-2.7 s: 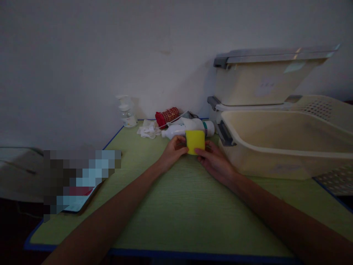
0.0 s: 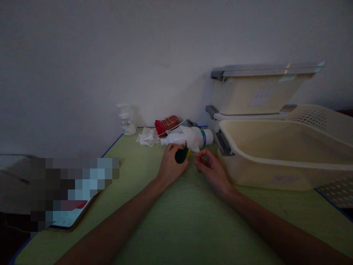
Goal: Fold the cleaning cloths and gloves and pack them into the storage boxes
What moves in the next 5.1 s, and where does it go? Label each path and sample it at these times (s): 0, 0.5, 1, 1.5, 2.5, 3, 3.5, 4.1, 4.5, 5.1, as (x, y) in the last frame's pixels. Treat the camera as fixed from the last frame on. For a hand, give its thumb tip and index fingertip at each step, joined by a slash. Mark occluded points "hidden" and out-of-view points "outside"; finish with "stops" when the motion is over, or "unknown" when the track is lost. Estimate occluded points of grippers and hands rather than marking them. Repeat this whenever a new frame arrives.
yellow and green sponge: (183, 155) (177, 154) (182, 157) (186, 157) (193, 154) stops
white rubber glove: (192, 138) (192, 138) (192, 138) (192, 138) (198, 165) (176, 159) (165, 158) (167, 160) (174, 168) (154, 151)
left hand: (185, 158)/(185, 150) (184, 155)/(181, 149) (182, 155)/(184, 149) (189, 155)/(194, 146) (181, 144)/(177, 146) (167, 137)/(168, 135) (153, 144)/(157, 141) (156, 142)/(158, 131) (169, 149)/(175, 140) (170, 129)/(169, 117)
right hand: (195, 161)/(198, 158) (194, 162)/(198, 160) (190, 167)/(193, 165) (189, 167)/(192, 165) (200, 165)/(196, 149) (195, 170)/(189, 151) (191, 172)/(186, 162) (187, 174)/(185, 169) (187, 174)/(186, 170) (186, 171)/(186, 166)

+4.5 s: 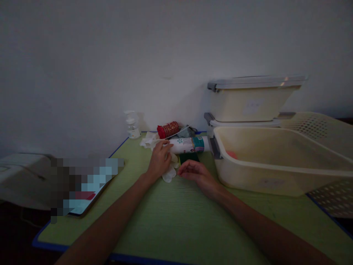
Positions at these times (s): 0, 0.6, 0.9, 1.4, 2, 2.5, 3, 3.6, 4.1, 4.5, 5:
white rubber glove: (169, 169) (152, 153) stops
red roll with gold-patterned wrapper: (168, 130) (168, 130) (170, 129) (167, 123) (178, 162) (178, 165) (181, 160) (177, 168) (181, 169) (178, 171) (178, 172)
left hand: (168, 152)/(174, 144) (169, 134)/(169, 123) (175, 131)/(169, 123) (171, 126)/(168, 118) (187, 166)/(174, 151) (169, 164)/(177, 162) (169, 155)/(168, 154) (164, 152)/(177, 154) (169, 156)/(179, 157) (171, 156)/(178, 157) (181, 172)/(176, 158)
right hand: (181, 175)/(180, 171) (181, 172)/(181, 167) (182, 173)/(180, 167) (181, 172)/(180, 168) (175, 180)/(175, 158) (175, 189)/(179, 152) (177, 175)/(187, 145) (175, 187)/(184, 149) (176, 191)/(191, 152) (174, 190)/(185, 156) (176, 191)/(183, 157)

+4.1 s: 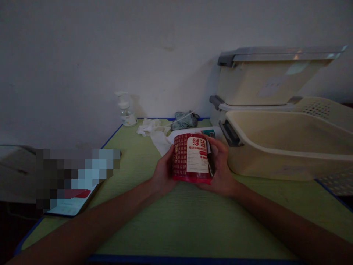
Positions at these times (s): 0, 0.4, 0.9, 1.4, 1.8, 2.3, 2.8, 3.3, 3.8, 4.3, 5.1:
red roll with gold-patterned wrapper: (191, 158) (189, 160) (189, 162) (191, 165) (190, 171) (190, 165) (189, 162) (191, 161) (190, 167) (189, 165) (188, 171)
left hand: (176, 144)/(187, 146) (181, 145)/(186, 145) (194, 163)/(183, 147) (189, 160)/(191, 152) (186, 155)/(189, 154) (180, 144)/(187, 146) (177, 144)/(190, 145) (180, 149)/(187, 149) (176, 141)/(190, 144) (172, 139)/(190, 144) (181, 147)/(188, 150)
right hand: (188, 182)/(207, 139) (185, 182)/(201, 144) (187, 183)/(201, 145) (188, 190)/(202, 143) (188, 192)/(198, 153) (185, 190)/(203, 143) (187, 188)/(203, 139) (189, 184)/(208, 145) (188, 190)/(202, 159) (187, 186)/(202, 155) (187, 195)/(202, 153)

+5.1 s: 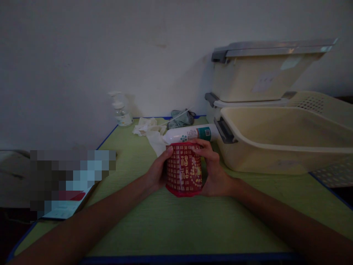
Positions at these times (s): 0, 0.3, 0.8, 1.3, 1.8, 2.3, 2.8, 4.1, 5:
red roll with gold-patterned wrapper: (184, 169) (184, 169) (181, 168) (181, 159) (179, 161) (172, 156) (224, 90) (275, 140) (274, 140)
left hand: (176, 146)/(184, 149) (177, 146)/(183, 149) (173, 144)/(180, 148) (170, 141)/(181, 145) (170, 141)/(179, 144) (163, 139)/(173, 141) (217, 68)/(229, 55) (285, 152)/(291, 126) (280, 155)/(289, 130)
right hand: (183, 193)/(195, 150) (182, 191)/(192, 152) (181, 193)/(195, 148) (185, 188)/(190, 134) (184, 188)/(189, 135) (187, 176)/(191, 136) (189, 175)/(182, 150) unknown

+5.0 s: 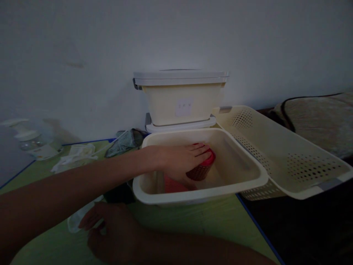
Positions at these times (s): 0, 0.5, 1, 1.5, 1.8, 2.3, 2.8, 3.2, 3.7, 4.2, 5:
white box lid with gray handle: (181, 75) (181, 75) (181, 75) (181, 75) (181, 75) (181, 75) (181, 75) (181, 75) (183, 70) (181, 63) (193, 28)
left hand: (197, 184)/(210, 152) (194, 179)/(209, 151) (104, 169)/(118, 160) (73, 184)/(77, 189) (72, 181)/(76, 187) (74, 180)/(79, 186) (73, 171)/(79, 177) (134, 79)/(116, 59) (157, 71)/(150, 74) (153, 71)/(147, 61) (108, 75)/(106, 43)
right hand: (90, 237)/(74, 230) (93, 233)/(78, 230) (82, 238)/(76, 235) (85, 240)/(78, 243) (88, 244)/(77, 248) (78, 264)/(80, 262) (111, 194)/(129, 183) (239, 48)/(228, 56) (228, 66)/(230, 78) (210, 60)/(221, 51) unknown

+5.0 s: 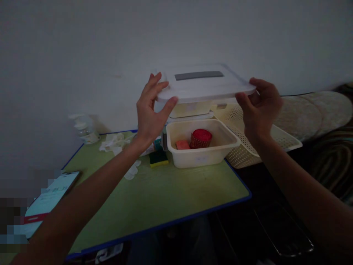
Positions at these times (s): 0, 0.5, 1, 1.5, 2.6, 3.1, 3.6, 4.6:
white box lid with gray handle: (202, 79) (203, 123) (201, 131) (200, 133) (200, 134) stops
left hand: (177, 97)/(170, 83) (180, 145)/(181, 136) (180, 151)/(181, 144) (179, 152)/(180, 144) (174, 153)/(174, 141) (174, 151)/(173, 141) (175, 153)/(174, 139) (167, 142)/(163, 136)

